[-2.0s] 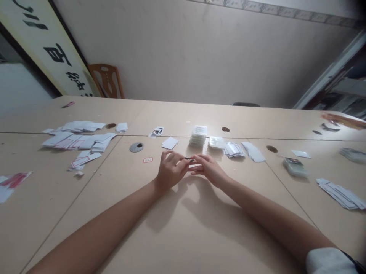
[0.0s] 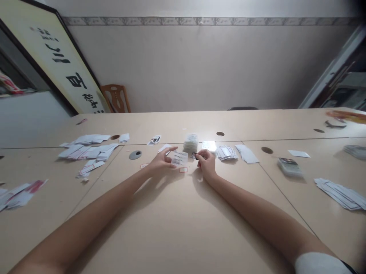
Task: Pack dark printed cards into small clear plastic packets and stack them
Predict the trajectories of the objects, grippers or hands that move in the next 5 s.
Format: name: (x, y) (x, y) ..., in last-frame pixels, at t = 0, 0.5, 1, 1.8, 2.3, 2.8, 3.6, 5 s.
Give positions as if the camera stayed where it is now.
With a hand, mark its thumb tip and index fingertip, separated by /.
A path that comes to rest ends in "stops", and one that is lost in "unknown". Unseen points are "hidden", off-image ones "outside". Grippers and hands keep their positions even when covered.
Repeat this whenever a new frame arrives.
dark printed card sticker: (195, 155) (196, 155) (198, 151) (188, 152) (181, 154) (186, 153) (192, 154) (193, 150)
clear plastic packet with reddish contents: (179, 158) (185, 162) (181, 158) (184, 162) (180, 165) (185, 163) (188, 164) (188, 163)
left hand: (177, 167)/(177, 148) (185, 169)/(188, 153) (182, 161)/(181, 151) (178, 162)/(182, 162) (180, 160)/(177, 156) (186, 167)/(185, 163) (184, 167)/(186, 163) (171, 157)/(171, 159)
right hand: (196, 154)/(199, 156) (196, 154)/(199, 155) (199, 152)/(203, 152) (188, 161)/(195, 152) (187, 167)/(189, 152) (186, 165)/(195, 151) (188, 161)/(199, 150) (194, 156)/(203, 149)

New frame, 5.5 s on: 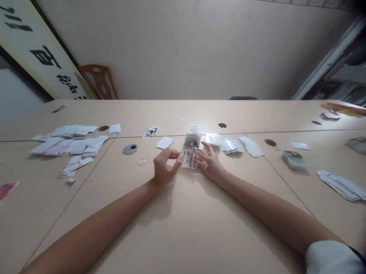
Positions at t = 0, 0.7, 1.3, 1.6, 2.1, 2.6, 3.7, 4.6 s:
dark printed card sticker: (194, 145) (193, 146) (193, 147) (194, 147) (195, 147) (205, 145) (193, 160) (194, 161)
left hand: (180, 156)/(179, 157) (191, 164)/(189, 157) (184, 158)/(187, 153) (187, 161)/(190, 156) (189, 160)/(191, 159) (190, 158)/(186, 150) (192, 161)/(187, 157) (191, 156)/(188, 157)
right hand: (198, 153)/(203, 143) (197, 151)/(202, 144) (197, 152)/(203, 144) (196, 154)/(203, 144) (196, 158)/(204, 143) (203, 150)/(212, 141) (195, 155)/(195, 153) (195, 157)/(195, 152)

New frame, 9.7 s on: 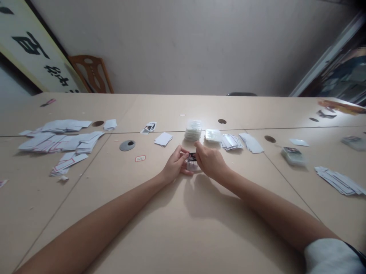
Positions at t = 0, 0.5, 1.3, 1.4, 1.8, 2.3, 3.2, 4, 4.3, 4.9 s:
dark printed card sticker: (193, 157) (191, 152) (192, 152) (193, 152) (190, 149) (189, 148) (253, 142) (296, 150) stops
clear plastic packet with reddish contents: (193, 162) (191, 157) (193, 157) (194, 158) (191, 154) (190, 153) (258, 148) (297, 153) stops
left hand: (192, 152)/(187, 154) (189, 149)/(183, 151) (188, 148)/(184, 151) (188, 148)/(184, 151) (190, 153)/(183, 148) (185, 147)/(180, 148) (174, 146)/(175, 143) (167, 146)/(165, 144) (166, 145)/(165, 145) (157, 142)/(161, 137)
right hand: (198, 152)/(196, 151) (194, 148)/(201, 152) (199, 146)/(203, 151) (199, 145)/(203, 150) (198, 149)/(200, 149) (192, 152)/(196, 148) (246, 152)/(266, 132) (289, 152)/(304, 149) (288, 146)/(312, 139) (221, 157)/(219, 150)

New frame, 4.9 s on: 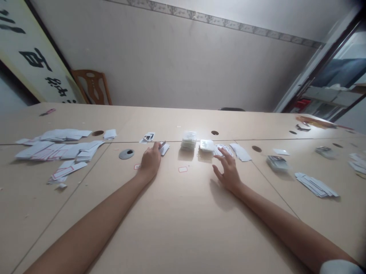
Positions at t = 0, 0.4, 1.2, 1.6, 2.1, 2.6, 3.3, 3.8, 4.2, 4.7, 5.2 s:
dark printed card sticker: (164, 148) (177, 156) (174, 153) (175, 154) (172, 150) (183, 156) (190, 163) (188, 167) stops
clear plastic packet with yellowish contents: (207, 145) (207, 144) (190, 160) (191, 160) (195, 155) (192, 164) (194, 162) (195, 159) stops
left hand: (157, 151)/(160, 147) (174, 154)/(175, 153) (172, 154)/(173, 152) (174, 153)/(175, 153) (170, 151)/(170, 150) (180, 156)/(182, 155) (185, 163)/(188, 163) (190, 167)/(193, 168) (191, 168)/(193, 169) (190, 168)/(191, 170) (188, 168)/(188, 170)
right hand: (215, 165)/(213, 158) (213, 151)/(208, 147) (199, 161)/(198, 163) (196, 163)/(199, 167) (199, 160)/(202, 161) (196, 161)/(197, 165) (192, 168)/(192, 167) (192, 169)/(193, 169) (192, 168)/(195, 170) (191, 168)/(194, 171) (190, 170)/(193, 173)

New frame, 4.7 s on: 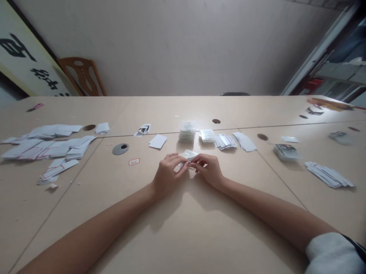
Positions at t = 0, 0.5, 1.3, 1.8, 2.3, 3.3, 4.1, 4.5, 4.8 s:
dark printed card sticker: (184, 164) (185, 162) (183, 155) (171, 150) (185, 155) (174, 148) (172, 149) (172, 150) (175, 149)
white backing paper with dark outline: hidden hidden (186, 157) (177, 154) (188, 156) (188, 158) (225, 138) (224, 141) hidden
left hand: (188, 163)/(189, 165) (185, 162)/(186, 164) (173, 152)/(173, 155) (163, 146)/(162, 149) (178, 157)/(180, 159) (165, 144)/(165, 149) (168, 146)/(169, 148) (169, 146)/(170, 149) (172, 148)/(173, 152)
right hand: (188, 163)/(192, 166) (188, 165)/(191, 168) (192, 159)/(197, 162) (199, 154)/(201, 157) (199, 152)/(198, 149) (195, 157)/(196, 159) (231, 136)/(231, 135) (229, 137)/(232, 136) (207, 141)/(208, 143)

